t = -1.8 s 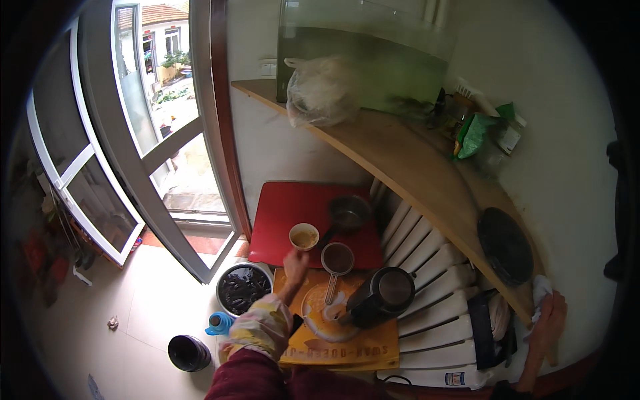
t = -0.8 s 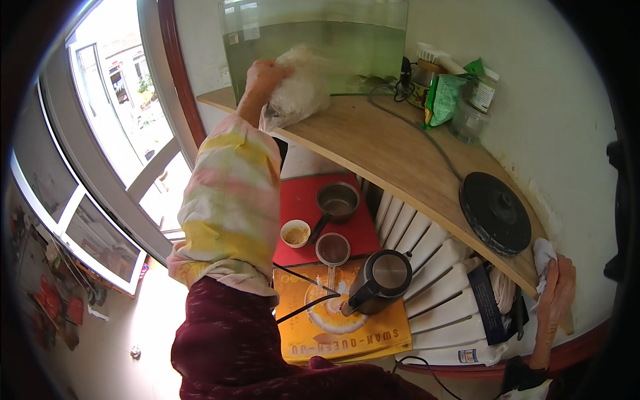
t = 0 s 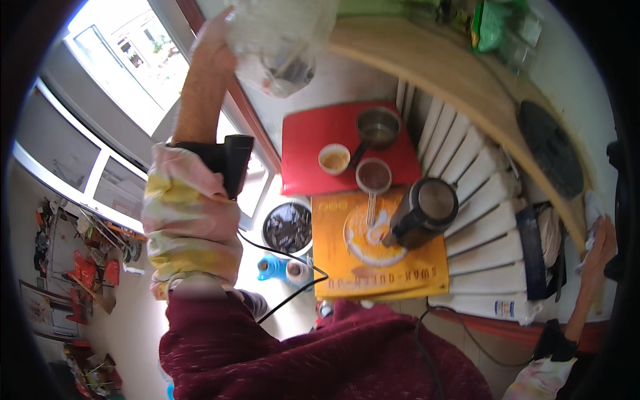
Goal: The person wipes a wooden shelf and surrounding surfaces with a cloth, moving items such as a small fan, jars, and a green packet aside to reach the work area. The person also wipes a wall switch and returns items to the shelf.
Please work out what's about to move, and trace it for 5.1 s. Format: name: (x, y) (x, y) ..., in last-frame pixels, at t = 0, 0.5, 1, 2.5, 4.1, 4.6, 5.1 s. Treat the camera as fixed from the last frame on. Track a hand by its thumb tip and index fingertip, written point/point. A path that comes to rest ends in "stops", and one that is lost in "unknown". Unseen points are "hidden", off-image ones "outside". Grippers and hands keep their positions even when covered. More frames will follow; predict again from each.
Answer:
clear plastic bag with contents: (280, 45) (320, 184) (370, 208) (377, 222) stops
left hand: outside (299, 162)/(306, 159) (351, 204)/(353, 200) (481, 72)/(493, 78) (480, 65)/(482, 65) (505, 75)/(502, 79) (520, 85)/(517, 88)

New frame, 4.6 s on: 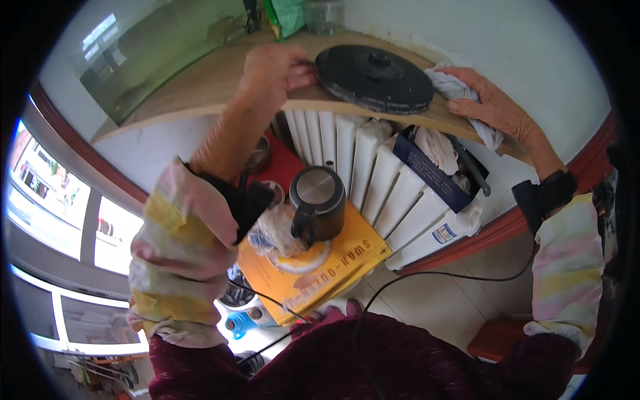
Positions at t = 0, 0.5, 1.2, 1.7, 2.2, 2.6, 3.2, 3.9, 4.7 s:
round black kettle base with cord: (374, 77) (384, 78) (401, 96) (404, 95) (415, 92) (419, 89) (430, 96) (214, 147) (136, 136)
white wiping cloth: (458, 92) (467, 98) (482, 127) (484, 131) (513, 107) (427, 153) (514, 150) (398, 88) (328, 45)
left hand: (300, 46)/(303, 50) (319, 44)/(320, 48) (349, 44)/(357, 43) (348, 43)/(354, 39) (359, 42)/(360, 42) (366, 47)/(366, 46) (368, 47)/(368, 45) (192, 87)/(198, 85) (131, 77)/(137, 79)
right hand: (454, 104)/(443, 72) (481, 96)/(471, 84) (477, 104)/(466, 81) (475, 100)/(468, 80) (519, 106)/(515, 97) (422, 179)/(421, 152) (512, 144)/(516, 118) (410, 98)/(379, 73) (338, 46)/(323, 41)

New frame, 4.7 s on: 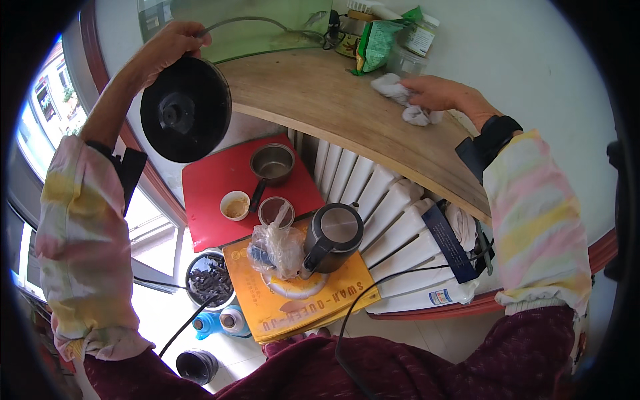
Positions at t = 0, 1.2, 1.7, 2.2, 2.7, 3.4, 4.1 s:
round black kettle base with cord: (185, 108) (222, 149) (225, 151) (210, 150) (206, 150) (212, 153) (202, 148)
white wiping cloth: (400, 96) (445, 121) (360, 89) (435, 172) (456, 140) (359, 81) (361, 150)
left hand: (201, 39)/(206, 44) (227, 84)/(237, 85) (235, 82)/(243, 80) (224, 86)/(230, 87) (216, 88)/(221, 91) (220, 87)/(220, 93) (212, 85)/(216, 90)
right hand: (409, 101)/(395, 89) (437, 112)/(442, 110) (349, 89)/(357, 89) (455, 201)/(443, 171) (456, 140)/(456, 136) (342, 76)/(351, 75) (386, 169)/(370, 155)

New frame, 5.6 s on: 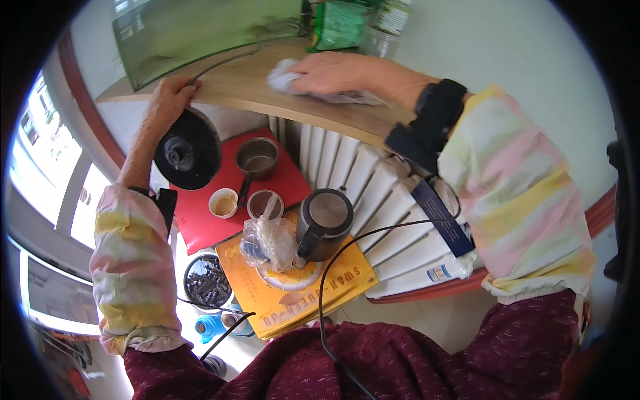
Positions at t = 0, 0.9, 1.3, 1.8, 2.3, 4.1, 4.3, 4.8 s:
round black kettle base with cord: (186, 149) (184, 149) (216, 145) (430, 107) (450, 122) hidden hidden hidden
white wiping cloth: (290, 79) (519, 199) (471, 163) (470, 189) (440, 252) hidden hidden hidden
left hand: (195, 84)/(191, 91) (191, 87)/(190, 94) (221, 67)/(220, 75) (384, 48)/(387, 51) (406, 96)/(403, 95) (194, 359)/(192, 357) (195, 371)/(195, 369) (156, 320)/(157, 318)
right hand: (298, 90)/(303, 89) (524, 214)/(526, 198) (477, 183)/(478, 162) (480, 211)/(480, 187) (454, 274)/(452, 249) (348, 358)/(342, 357) (350, 372)/(345, 371) (298, 373)/(294, 370)

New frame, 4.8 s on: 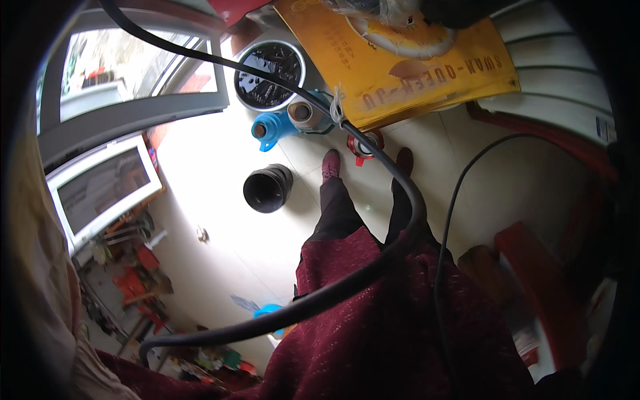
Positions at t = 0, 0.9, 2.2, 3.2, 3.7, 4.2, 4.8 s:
red thermos with silver top: (365, 143) (365, 143) (418, 144) (451, 134) stops
teal thermos with white top: (310, 113) (310, 113) (310, 113) (310, 113) (310, 113) (312, 111) (341, 150)
left hand: (180, 139)/(183, 134) (342, 134)/(340, 132) (422, 120)/(423, 127) (429, 136)/(420, 131) (291, 145)/(291, 144) (283, 103)/(292, 100) (322, 131)/(323, 129)
right hand: (408, 195)/(401, 189) (350, 176)/(366, 171) (418, 166)/(420, 160) (440, 168)/(443, 168) (329, 148)/(336, 136) (331, 127)/(337, 123) (359, 159)/(361, 151)

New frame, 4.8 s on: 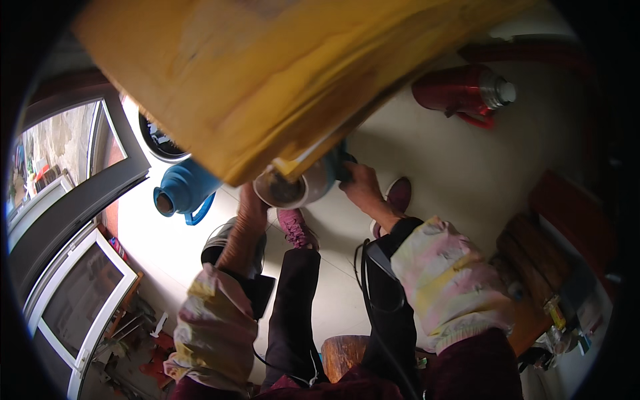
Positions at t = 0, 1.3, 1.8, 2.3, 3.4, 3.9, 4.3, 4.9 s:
teal thermos with white top: (303, 178) (422, 141) (422, 141) (422, 141) (422, 141) (422, 141) (422, 141) hidden
left hand: (256, 163)/(264, 155) (340, 247)/(348, 226) (93, 322)/(114, 294) unknown
right hand: (339, 179)/(337, 166) (454, 222)/(451, 211) (542, 249)/(530, 209) unknown

